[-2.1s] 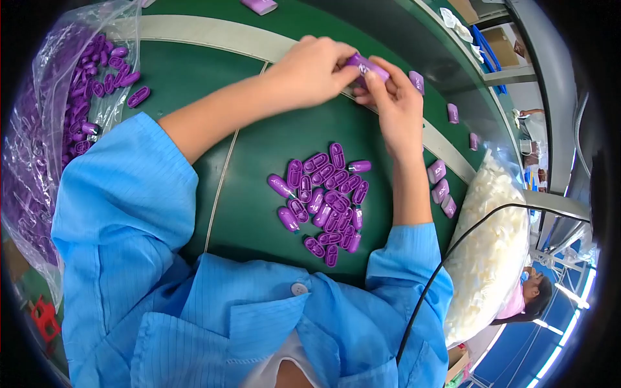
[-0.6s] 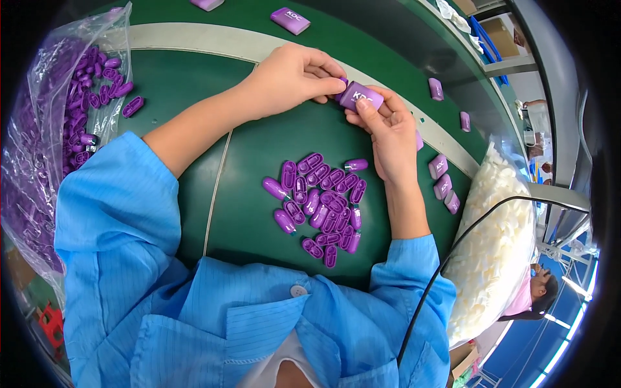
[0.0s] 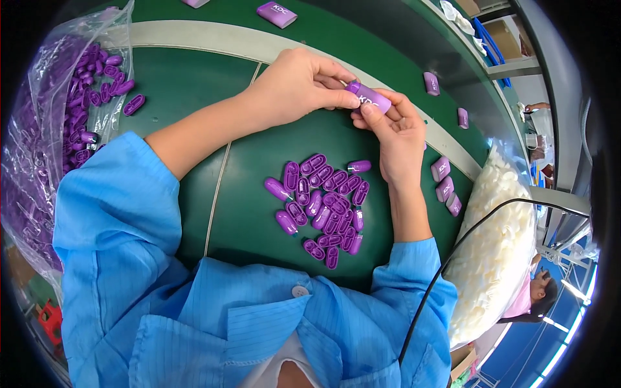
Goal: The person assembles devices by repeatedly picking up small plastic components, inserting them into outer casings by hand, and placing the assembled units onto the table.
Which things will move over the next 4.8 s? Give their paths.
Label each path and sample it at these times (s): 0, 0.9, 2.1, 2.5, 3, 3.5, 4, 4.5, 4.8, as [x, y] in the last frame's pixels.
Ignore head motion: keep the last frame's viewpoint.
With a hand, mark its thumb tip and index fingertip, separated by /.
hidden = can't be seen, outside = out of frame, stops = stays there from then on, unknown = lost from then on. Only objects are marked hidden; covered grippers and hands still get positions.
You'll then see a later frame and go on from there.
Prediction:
purple KDC casing: [371, 98] [342, 34] [299, 13] stops
purple KDC casing: [431, 83] hidden [397, 52] [391, 80] [374, 73] [371, 78] [368, 75] [339, 30] [305, 15]
purple KDC casing: [463, 117] [463, 117] [463, 117] [463, 117] [463, 117] [463, 117] [463, 117] [409, 73] [386, 94]
small purple plastic insert: hidden hidden [320, 106] [340, 65] [350, 62] [354, 69] hidden hidden hidden
left hand: [349, 99]/[354, 86] [342, 37]/[335, 20] [321, 76]/[313, 70] [340, 78]/[349, 61] [347, 70]/[352, 55] [349, 78]/[352, 65] [352, 81]/[354, 67] [347, 42]/[334, 30] [348, 104]/[345, 89]
right hand: [364, 106]/[368, 91] [378, 46]/[390, 37] [388, 57]/[401, 47] [379, 64]/[377, 58] [367, 81]/[365, 66] [364, 90]/[364, 70] [364, 86]/[365, 68] [403, 68]/[415, 67] [386, 96]/[389, 82]

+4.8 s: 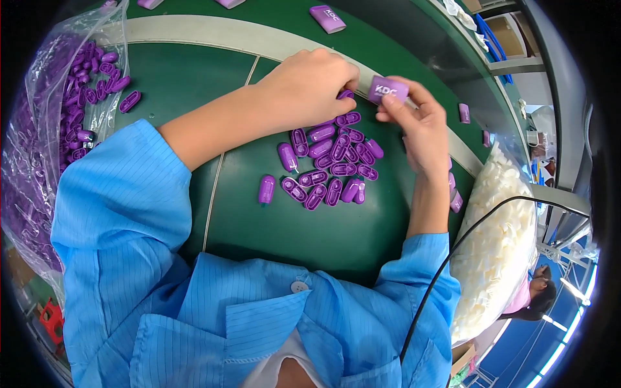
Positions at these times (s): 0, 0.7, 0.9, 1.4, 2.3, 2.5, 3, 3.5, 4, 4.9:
purple KDC casing: [388, 91] [370, 80] [378, 83] [377, 83] [377, 84] [374, 87] [374, 85] [359, 40] [292, 11] [292, 11]
purple KDC casing: [464, 113] [464, 113] [464, 113] [464, 113] [464, 113] [464, 113] [464, 113] [437, 92] [418, 80] [380, 83]
small purple plastic insert: [345, 95] [352, 68] [359, 68] [360, 69] [358, 70] [360, 66] [358, 73] hidden hidden hidden
small purple plastic insert: [347, 118] [347, 118] [347, 118] [347, 118] [347, 118] [347, 118] [347, 118] [347, 118] [354, 121] [361, 63]
left hand: [349, 100]/[346, 85] [350, 77]/[355, 64] [355, 78]/[359, 67] [356, 81]/[359, 67] [354, 83]/[356, 75] [355, 79]/[358, 68] [356, 87]/[360, 69] [356, 37]/[345, 34] [351, 117]/[347, 105] [357, 74]/[359, 65]
right hand: [388, 93]/[392, 78] [366, 90]/[367, 75] [372, 90]/[374, 74] [373, 93]/[375, 77] [371, 92]/[371, 78] [373, 94]/[372, 80] [371, 96]/[376, 79] [410, 57]/[413, 48] [416, 83]/[426, 72] [372, 91]/[375, 75]

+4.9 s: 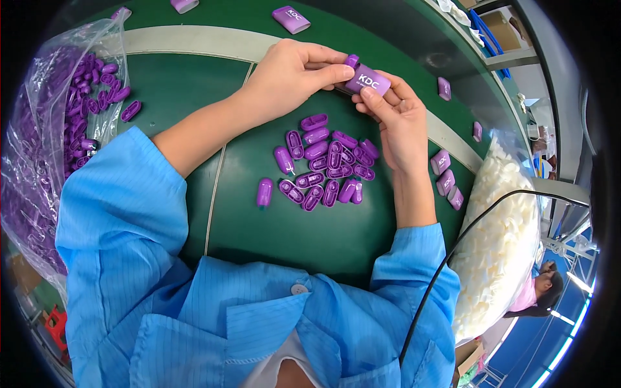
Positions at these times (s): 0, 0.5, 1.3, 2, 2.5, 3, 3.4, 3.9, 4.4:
purple KDC casing: [369, 81] [368, 84] [324, 46] [282, 17] stops
purple KDC casing: [443, 88] [443, 88] [429, 73] [372, 80] [372, 87] [369, 88] [368, 87] [368, 82] [358, 56]
small purple plastic insert: [313, 122] [313, 122] [313, 122] [349, 61] [351, 73] [348, 73] [348, 74] hidden hidden
left hand: [348, 74]/[351, 66] [346, 87]/[347, 70] [326, 48]/[356, 46] [347, 71]/[353, 63] [344, 82]/[349, 68] [346, 84]/[351, 70] [350, 92]/[354, 72] [346, 82]/[351, 56] [341, 51]/[345, 37]
right hand: [364, 90]/[368, 74] [362, 96]/[371, 77] [430, 64]/[432, 54] [373, 84]/[368, 71] [370, 89]/[368, 76] [364, 92]/[361, 76] [363, 96]/[366, 77] [361, 86]/[367, 74] [398, 61]/[403, 53]

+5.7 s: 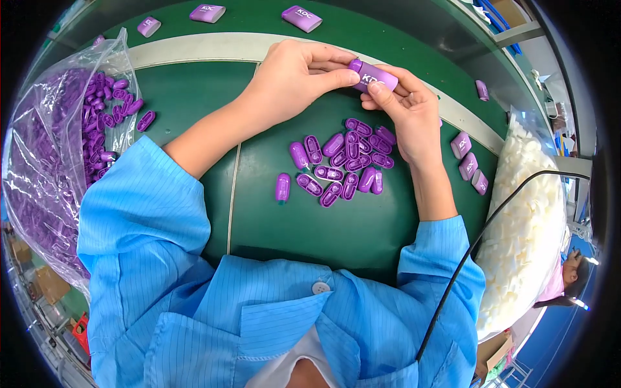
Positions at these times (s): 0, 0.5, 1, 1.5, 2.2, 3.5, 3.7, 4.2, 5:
purple KDC casing: [376, 80] [366, 88] [352, 34] [258, 21] stops
purple KDC casing: [481, 89] [481, 89] [481, 89] [458, 70] [427, 51] [364, 41] [346, 29] [275, 19] [275, 19]
purple KDC casing: [424, 124] [424, 124] [424, 124] [424, 124] [424, 124] [424, 124] [424, 124] [403, 96] [381, 87]
small purple plastic insert: [358, 127] [358, 127] [358, 127] [354, 114] [347, 61] hidden hidden hidden hidden
small purple plastic insert: hidden hidden hidden hidden [333, 100] [333, 100] [333, 100] [358, 86] [364, 81]
left hand: [349, 76]/[352, 60] [348, 93]/[351, 70] [353, 35]/[343, 19] [363, 123]/[362, 104] [348, 67]/[353, 57] [355, 38]/[348, 29] [344, 25]/[335, 12] [354, 100]/[355, 84] [357, 92]/[363, 75]
right hand: [372, 85]/[370, 67] [363, 95]/[366, 76] [405, 60]/[409, 53] [443, 48]/[450, 43] [427, 59]/[432, 52] [399, 60]/[406, 45] [438, 82]/[443, 75] [397, 99]/[400, 81] [380, 91]/[376, 72]

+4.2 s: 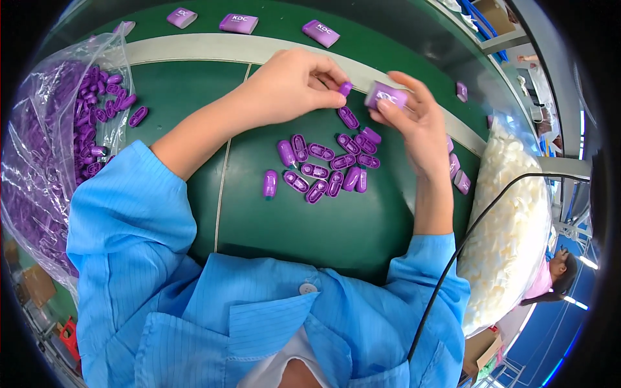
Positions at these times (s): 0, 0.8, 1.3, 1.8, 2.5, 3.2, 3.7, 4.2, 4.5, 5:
purple KDC casing: [387, 97] [367, 89] [360, 88] [353, 86] [349, 88] [272, 25] stops
purple KDC casing: [462, 91] [462, 91] [462, 91] [462, 91] [462, 91] [421, 75] [358, 91] [356, 89] [356, 90] [325, 38]
purple KDC casing: hidden [477, 110] [477, 110] [477, 110] [477, 110] [477, 110] [477, 110] [477, 110] [477, 110] [435, 99]
small purple plastic insert: [344, 89] [350, 84] [342, 75] hidden hidden hidden hidden hidden hidden hidden
small purple plastic insert: [347, 117] [347, 117] [347, 117] [347, 117] [347, 117] [347, 119] [339, 75] [340, 82] hidden hidden
left hand: [340, 102]/[342, 87] [344, 94]/[350, 79] [338, 86]/[340, 72] [336, 92]/[340, 70] [333, 92]/[328, 82] [338, 119]/[350, 102] [341, 89]/[344, 76] [343, 103]/[343, 77] [338, 99]/[341, 71] [320, 30]/[311, 22]
right hand: [382, 101]/[384, 84] [365, 94]/[362, 76] unknown

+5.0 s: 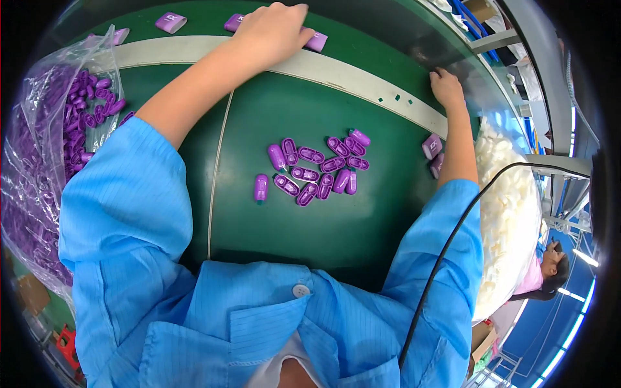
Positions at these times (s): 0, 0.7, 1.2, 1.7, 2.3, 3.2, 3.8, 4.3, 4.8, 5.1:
purple KDC casing: [314, 41] [259, 32] stops
purple KDC casing: [413, 98] [348, 95] [343, 90] [339, 91] [340, 96] [340, 94] [337, 85] [293, 120] [309, 39] [279, 30]
small purple plastic insert: [338, 146] [331, 100] [323, 77] [325, 82] [323, 86] [325, 86] [324, 76] hidden hidden hidden
left hand: [309, 32]/[300, 23] [324, 101]/[322, 92] [320, 83]/[322, 76] [321, 89]/[322, 75] [325, 94]/[330, 88] [326, 102]/[331, 83] [319, 69]/[327, 63] [291, 51]/[326, 107] [312, 25]/[306, 21] [276, 112]/[295, 109]
right hand: [434, 70]/[440, 68] [353, 91]/[346, 85] [339, 93]/[342, 80] [341, 95]/[342, 80] [344, 99]/[343, 88] [339, 105]/[344, 87] [347, 81]/[341, 76] [304, 115]/[291, 102] [344, 55]/[350, 50] [362, 102]/[366, 92]

